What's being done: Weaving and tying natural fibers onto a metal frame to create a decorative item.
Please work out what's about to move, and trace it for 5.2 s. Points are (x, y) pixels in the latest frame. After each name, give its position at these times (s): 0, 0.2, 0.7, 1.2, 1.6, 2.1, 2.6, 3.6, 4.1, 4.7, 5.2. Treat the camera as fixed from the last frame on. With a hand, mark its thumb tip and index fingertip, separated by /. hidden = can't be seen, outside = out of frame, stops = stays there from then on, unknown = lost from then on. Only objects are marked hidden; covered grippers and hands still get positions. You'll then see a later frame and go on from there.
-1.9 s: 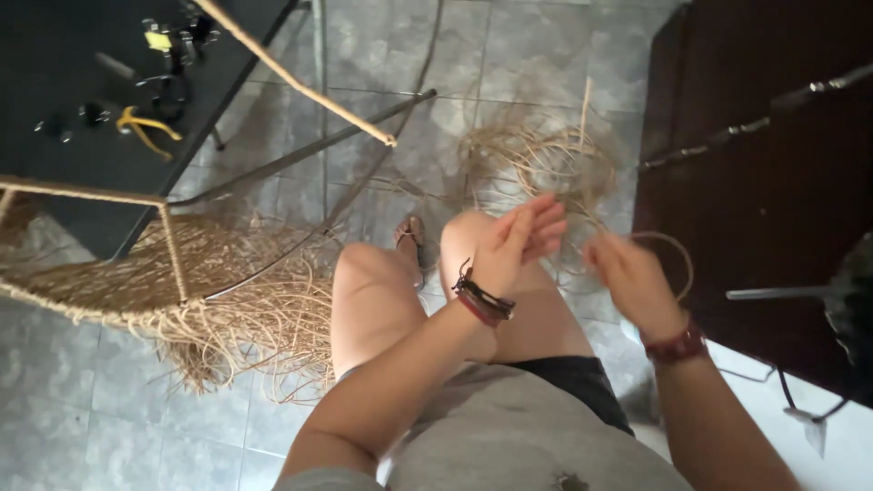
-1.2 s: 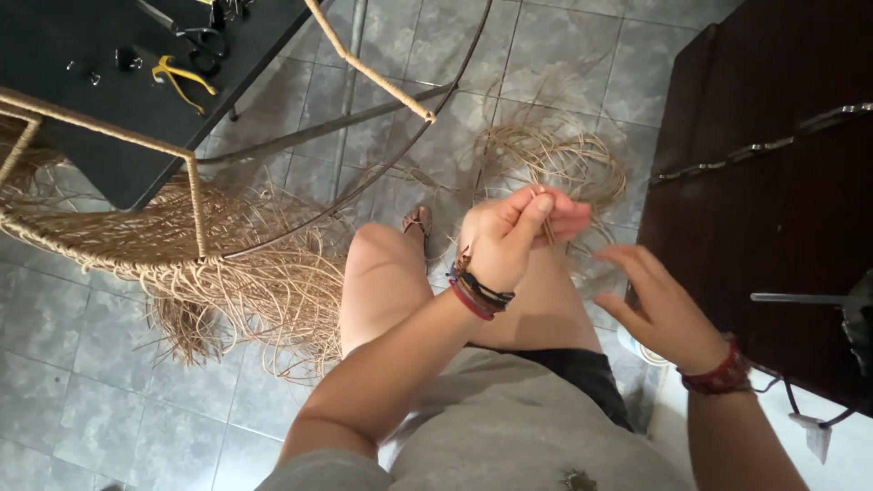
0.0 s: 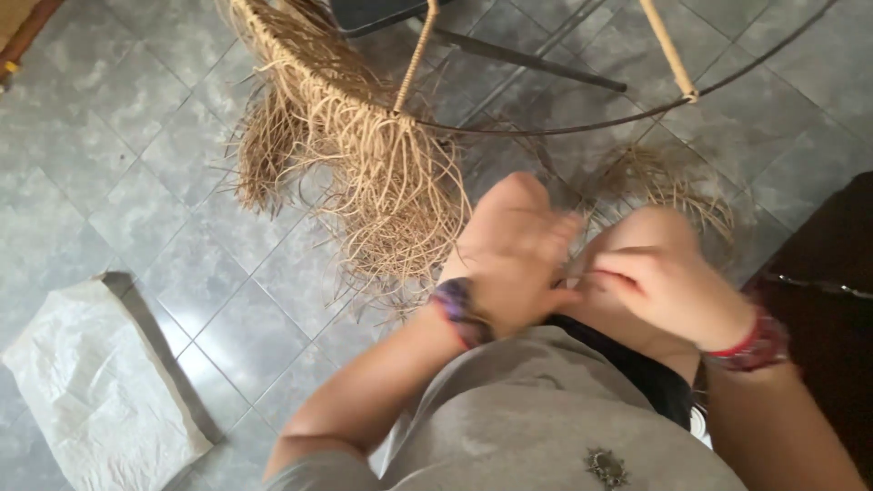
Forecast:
long tan fiber strand: (573, 282) (569, 232) (547, 239) (568, 240) (564, 248) (531, 220) (520, 193) (513, 168) (527, 156) (510, 154) (501, 177)
left hand: (571, 288)/(557, 227) (498, 259)/(498, 234) (511, 248)/(500, 230) (535, 267)/(535, 210) (561, 258)/(555, 237) (501, 224)/(496, 236) (486, 212)/(486, 202) (519, 214)/(519, 208) (507, 131)/(511, 131) (501, 166)/(499, 152) (482, 202)/(494, 214)
right hand: (609, 275)/(616, 284) (621, 248)/(626, 251) (592, 242)/(603, 246) (599, 241)/(598, 239) (570, 258)/(574, 257) (576, 224)/(571, 227) (552, 187)/(545, 185) (518, 181)/(505, 174) (536, 145)/(527, 123) (524, 158)/(509, 158) (514, 164)/(513, 161)

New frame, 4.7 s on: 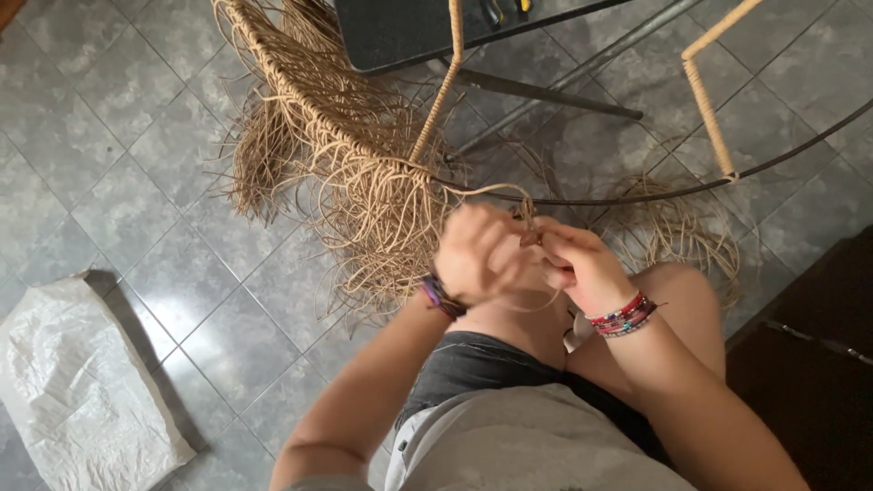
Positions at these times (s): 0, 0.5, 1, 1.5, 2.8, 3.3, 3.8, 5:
long tan fiber strand: (529, 232) (516, 245) (518, 240) (528, 244) (506, 247) (501, 253) (500, 238) (502, 221)
left hand: (519, 246)/(518, 228) (493, 266)/(504, 280) (519, 281)/(534, 271) (518, 357)/(530, 362) (501, 265)/(510, 272) (485, 313)/(470, 301) (508, 254)/(504, 232) (453, 101)/(464, 133)
right hand: (544, 236)/(528, 234) (531, 237)/(530, 232) (535, 242)/(529, 249) (533, 236)/(525, 231) (502, 244)/(496, 238) (498, 242)/(490, 235) (508, 241)/(496, 256) (510, 261)/(507, 292)

